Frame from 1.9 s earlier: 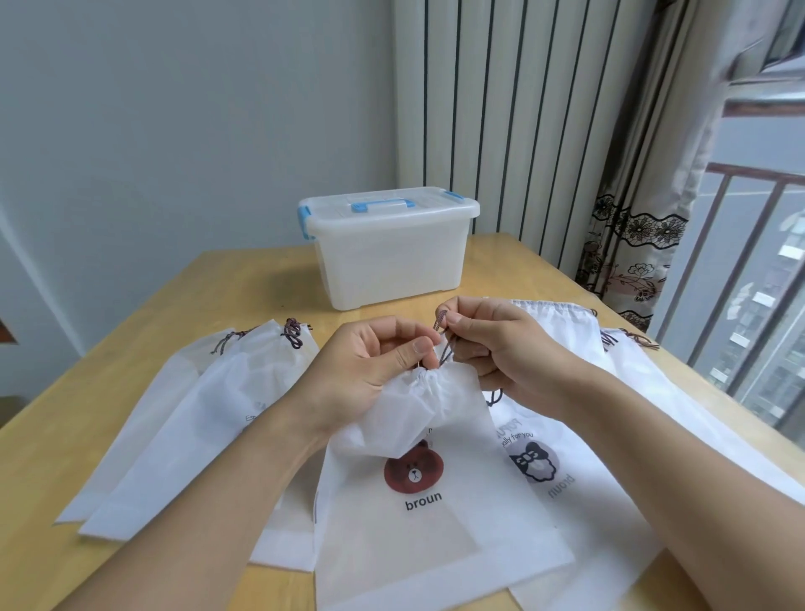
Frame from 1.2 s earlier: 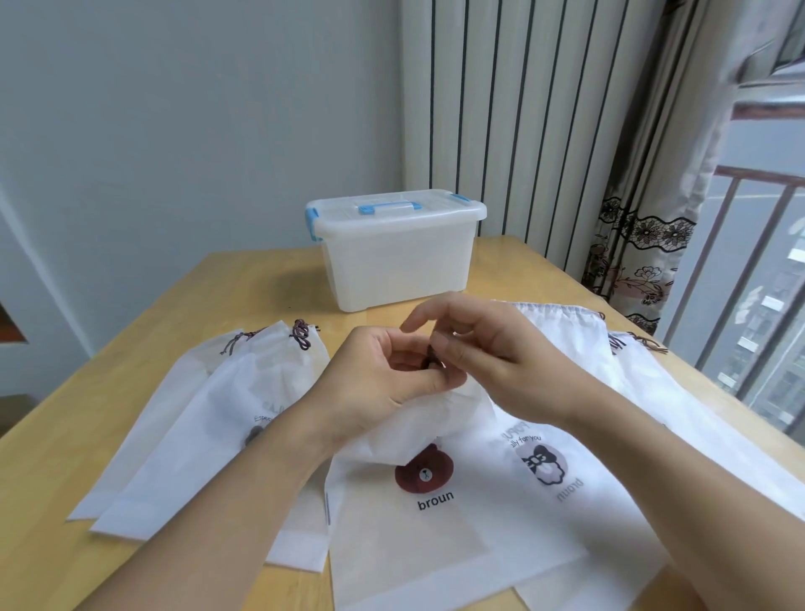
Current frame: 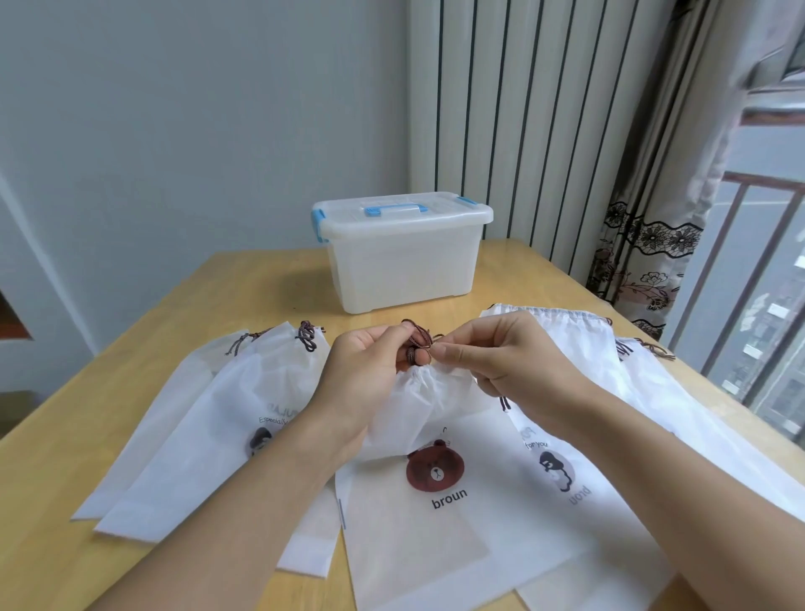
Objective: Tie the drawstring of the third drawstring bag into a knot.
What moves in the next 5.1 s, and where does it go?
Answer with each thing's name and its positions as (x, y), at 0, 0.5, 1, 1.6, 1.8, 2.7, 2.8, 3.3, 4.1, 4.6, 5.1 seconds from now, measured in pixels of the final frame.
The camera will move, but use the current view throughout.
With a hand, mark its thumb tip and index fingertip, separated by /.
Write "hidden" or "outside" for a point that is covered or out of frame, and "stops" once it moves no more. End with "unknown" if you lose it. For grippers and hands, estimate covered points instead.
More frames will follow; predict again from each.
white drawstring bag with brown bear print: (443, 481) (443, 470) (447, 467) (445, 469) (445, 471) (445, 474) (445, 475) (442, 464) (444, 462) (443, 461) (426, 461)
left hand: (411, 323)/(432, 346) (455, 346)/(451, 349) (430, 335)/(437, 339) (444, 350)/(446, 336) (447, 349)/(452, 348) (442, 347)/(436, 334) (439, 347)/(436, 335) (420, 332)/(430, 328) (427, 327)/(432, 320) (433, 331)/(441, 319) (435, 340)/(450, 328)
right hand: (432, 348)/(433, 354) (440, 351)/(438, 365) (439, 351)/(439, 356) (445, 352)/(445, 357) (444, 357)/(441, 363) (437, 344)/(444, 362) (436, 345)/(444, 363) (447, 350)/(449, 347) (430, 349)/(438, 354) (436, 347)/(452, 347) (438, 359)/(447, 362)

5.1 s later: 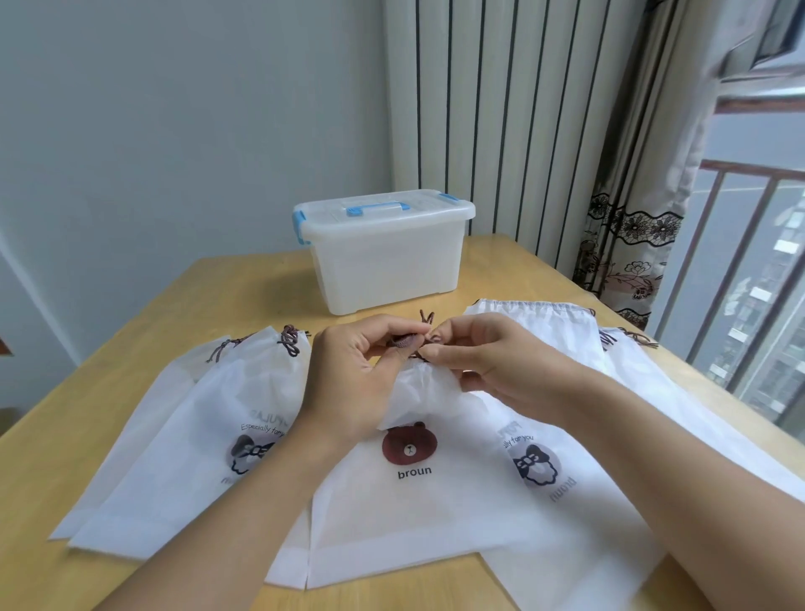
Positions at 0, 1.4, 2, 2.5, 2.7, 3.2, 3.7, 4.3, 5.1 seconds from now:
white drawstring bag with brown bear print: (413, 460) (430, 468) (431, 474) (435, 471) (434, 472) (437, 482) (429, 479) (440, 481) (436, 485)
left hand: (417, 338)/(431, 326) (422, 341)/(429, 336) (410, 333)/(417, 331) (419, 343)/(424, 333) (423, 343)/(429, 332) (419, 343)/(430, 328) (425, 345)/(430, 317) (423, 344)/(426, 332) (423, 354)/(432, 344)
right hand: (422, 357)/(430, 360) (440, 328)/(434, 312) (422, 355)/(422, 346) (423, 366)/(425, 343) (427, 362)/(438, 353) (423, 349)/(449, 343) (447, 339)/(434, 324) (449, 323)/(430, 301) (456, 351)/(423, 297)

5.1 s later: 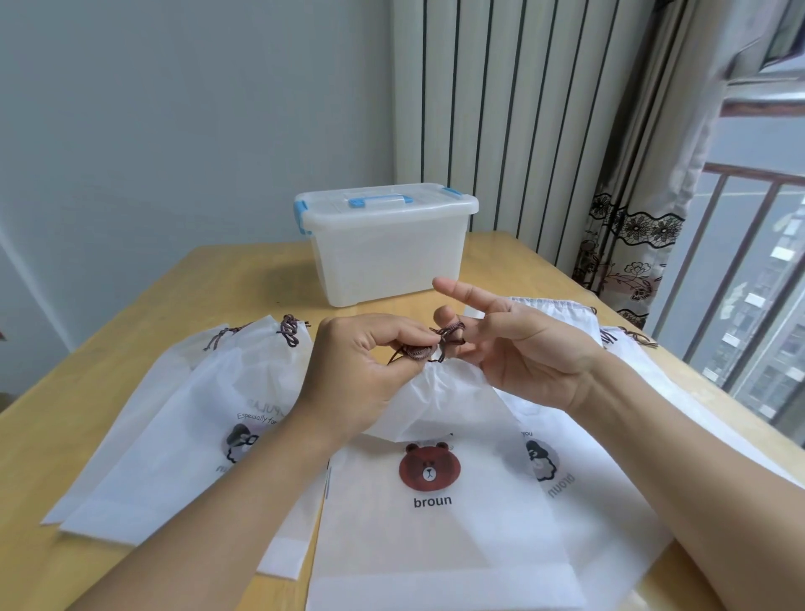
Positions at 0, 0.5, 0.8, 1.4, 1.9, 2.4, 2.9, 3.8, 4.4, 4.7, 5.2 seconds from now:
white drawstring bag with brown bear print: (434, 479) (434, 471) (436, 470) (433, 458) (425, 475) (434, 466) (437, 446) (417, 444) (411, 447) (409, 450) (409, 453)
left hand: (424, 348)/(434, 338) (426, 348)/(436, 341) (431, 347)/(438, 339) (406, 326)/(413, 313) (418, 338)/(429, 339) (428, 338)/(431, 345) (435, 338)/(434, 345) (388, 339)/(405, 323) (433, 344)/(435, 322) (421, 344)/(426, 332) (423, 338)/(428, 341)
right hand: (458, 345)/(426, 290) (465, 347)/(421, 310) (432, 357)/(423, 340) (438, 324)/(437, 340) (424, 336)/(426, 349) (430, 325)/(433, 337) (431, 325)/(433, 337) (435, 322)/(436, 339) (429, 336)/(428, 351) (427, 341)/(427, 347) (431, 328)/(416, 325)

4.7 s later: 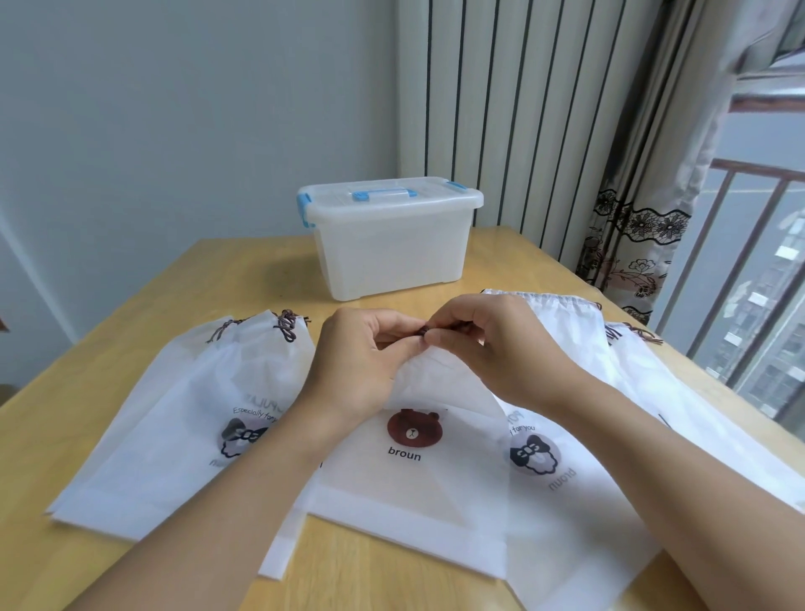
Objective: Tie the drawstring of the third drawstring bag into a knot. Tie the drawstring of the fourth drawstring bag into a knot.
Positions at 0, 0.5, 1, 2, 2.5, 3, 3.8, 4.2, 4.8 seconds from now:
white drawstring bag with brown bear print: (413, 443) (410, 447) (438, 459) (422, 452) (428, 441) (405, 438) (365, 443) (332, 399) (210, 421)
white drawstring bag with black bow print: (547, 450) (547, 450) (547, 450) (547, 450) (547, 450) (547, 450) (527, 408) (570, 348) (502, 382)
left hand: (425, 337)/(430, 326) (428, 331)/(432, 335) (424, 322)/(445, 338) (426, 315)/(424, 314) (382, 306)/(386, 301) (439, 358)/(425, 293) (378, 350)/(373, 331) (341, 293)/(365, 298) (428, 251)/(416, 279)
right hand: (432, 334)/(432, 341) (436, 322)/(421, 319) (439, 334)/(415, 315) (449, 315)/(430, 318) (470, 284)/(455, 295) (429, 356)/(437, 361) (516, 294)/(520, 304) (554, 265)/(534, 263) (488, 279)/(469, 281)

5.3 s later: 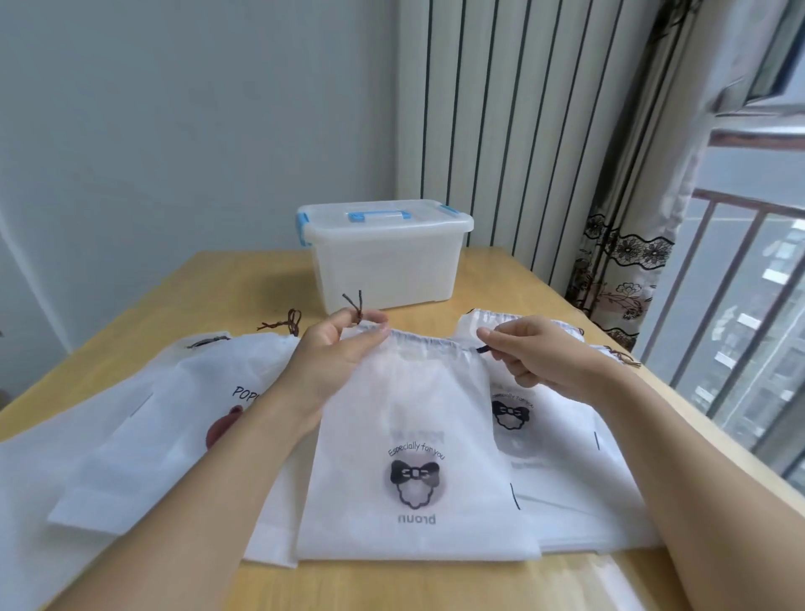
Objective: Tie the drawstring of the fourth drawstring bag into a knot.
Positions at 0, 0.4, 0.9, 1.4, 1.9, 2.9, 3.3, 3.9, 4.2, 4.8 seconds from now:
white drawstring bag with black bow print: (416, 451) (435, 412) (431, 423) (438, 423) (432, 435) (433, 432) (431, 437) (435, 451) (431, 458) (429, 432)
left hand: (393, 328)/(392, 322) (292, 292)/(314, 303) (248, 248)/(272, 291) (386, 290)/(416, 311) (439, 326)/(459, 334) (439, 331)/(461, 347) (403, 322)/(426, 322) (422, 307)/(442, 321) (416, 305)/(452, 317) (408, 342)/(383, 350)
right hand: (479, 331)/(508, 356) (524, 285)/(550, 314) (578, 256)/(596, 288) (453, 311)/(437, 273) (431, 326)/(417, 300) (480, 294)/(477, 305) (434, 354)/(449, 359) (443, 304)/(429, 323) (461, 285)/(410, 306) (452, 340)/(455, 345)

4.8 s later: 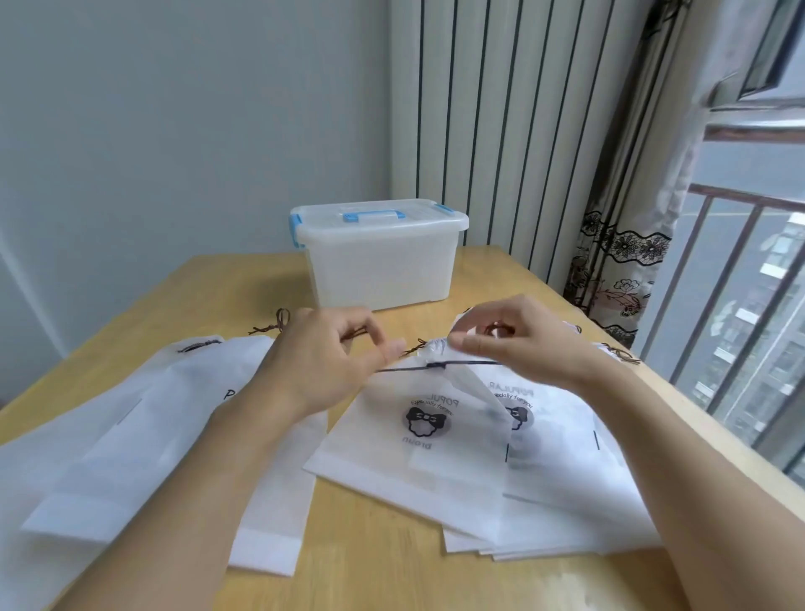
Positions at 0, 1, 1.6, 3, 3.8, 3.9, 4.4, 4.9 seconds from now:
white drawstring bag with black bow print: (424, 435) (423, 493) (439, 507) (436, 520) (450, 507) (450, 507) (452, 498) (457, 502)
left hand: (402, 343)/(377, 351) (415, 335)/(429, 344) (430, 337)/(430, 375) (441, 352)/(446, 377) (407, 322)/(433, 356) (416, 325)/(437, 358) (404, 334)/(418, 358) (396, 327)/(430, 345)
right hand: (447, 340)/(451, 345) (447, 344)/(447, 362) (433, 344)/(429, 338) (428, 331)/(416, 327) (419, 360)/(426, 368) (422, 357)/(425, 365) (432, 351)/(425, 355) (424, 351)/(435, 369)

